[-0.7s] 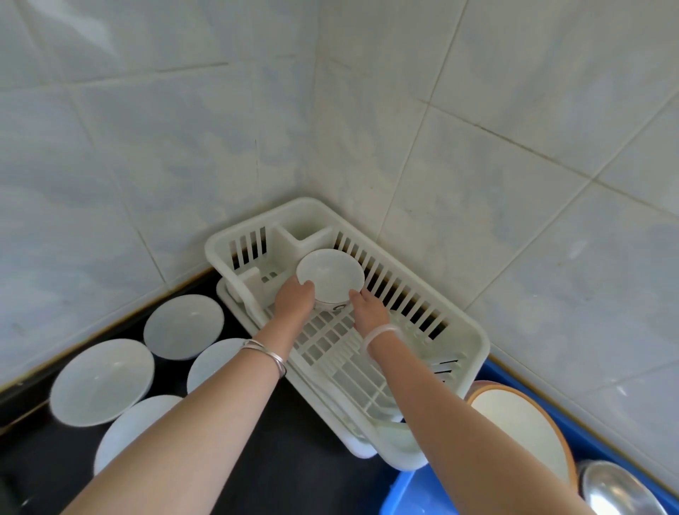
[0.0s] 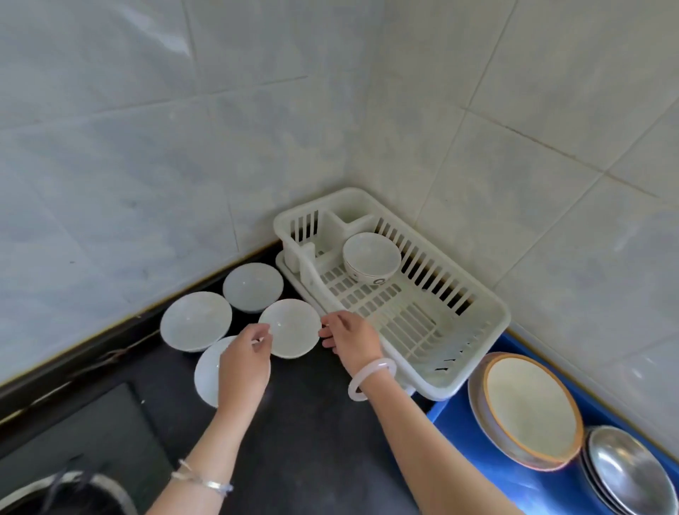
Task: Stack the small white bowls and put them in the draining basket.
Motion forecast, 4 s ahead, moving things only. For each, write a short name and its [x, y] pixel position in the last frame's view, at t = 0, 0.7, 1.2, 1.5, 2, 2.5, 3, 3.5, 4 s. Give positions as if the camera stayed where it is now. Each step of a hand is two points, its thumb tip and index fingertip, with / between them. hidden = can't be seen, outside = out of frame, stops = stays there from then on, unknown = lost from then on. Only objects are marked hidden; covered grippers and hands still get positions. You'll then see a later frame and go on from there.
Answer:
small white bowl: [217, 372] [237, 373] [235, 386] [239, 379] [241, 377] [300, 325] [409, 300] [421, 317] [428, 315]
small white bowl: [290, 328] [290, 329] [243, 348] [233, 368] [235, 371] [298, 318] [412, 290] [425, 308] [432, 306]
left hand: [265, 333]/[267, 325] [200, 388]/[197, 362] [191, 374]/[202, 363] [200, 374]/[204, 363] [203, 380]/[205, 363] [261, 325]/[262, 306] [381, 292]/[385, 279] [396, 306]/[397, 300] [407, 314]/[407, 304]
right hand: [333, 320]/[318, 322] [316, 344]/[306, 348] [282, 345]/[274, 349] [273, 361]/[268, 370] [264, 370]/[266, 356] [331, 319]/[329, 305] [443, 270]/[434, 292] [444, 278]/[447, 310] [451, 291]/[449, 308]

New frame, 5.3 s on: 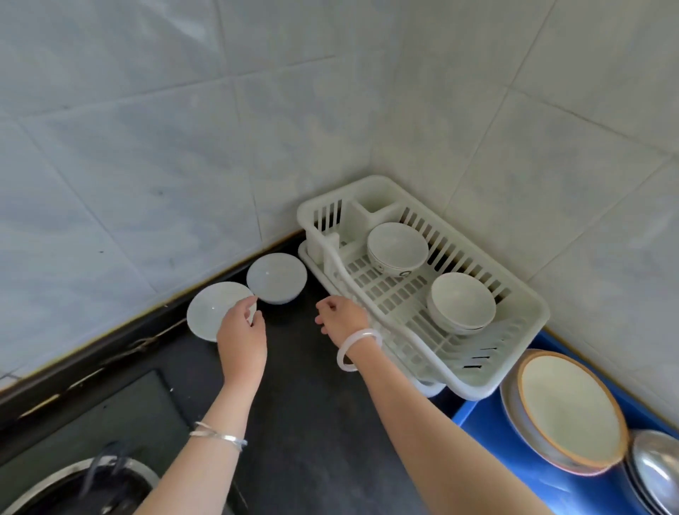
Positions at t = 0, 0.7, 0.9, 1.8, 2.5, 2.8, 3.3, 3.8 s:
small white bowl: [220, 311] [224, 313] [224, 312] [226, 316] [280, 279] [353, 261] [405, 287] [400, 302]
small white bowl: [277, 278] [279, 278] [273, 269] [220, 307] [277, 273] [352, 254] [408, 279] [402, 295]
left hand: [254, 312]/[252, 296] [197, 329]/[192, 307] [198, 327]/[192, 306] [196, 322]/[191, 310] [244, 284]/[242, 264] [320, 262]/[319, 241] [372, 270]/[379, 272] [373, 283]/[374, 285]
right hand: [323, 303]/[316, 311] [299, 288]/[298, 288] [297, 283]/[292, 280] [247, 301]/[250, 301] [306, 284]/[306, 264] [383, 268]/[378, 253] [425, 304]/[421, 299] [419, 319]/[429, 304]

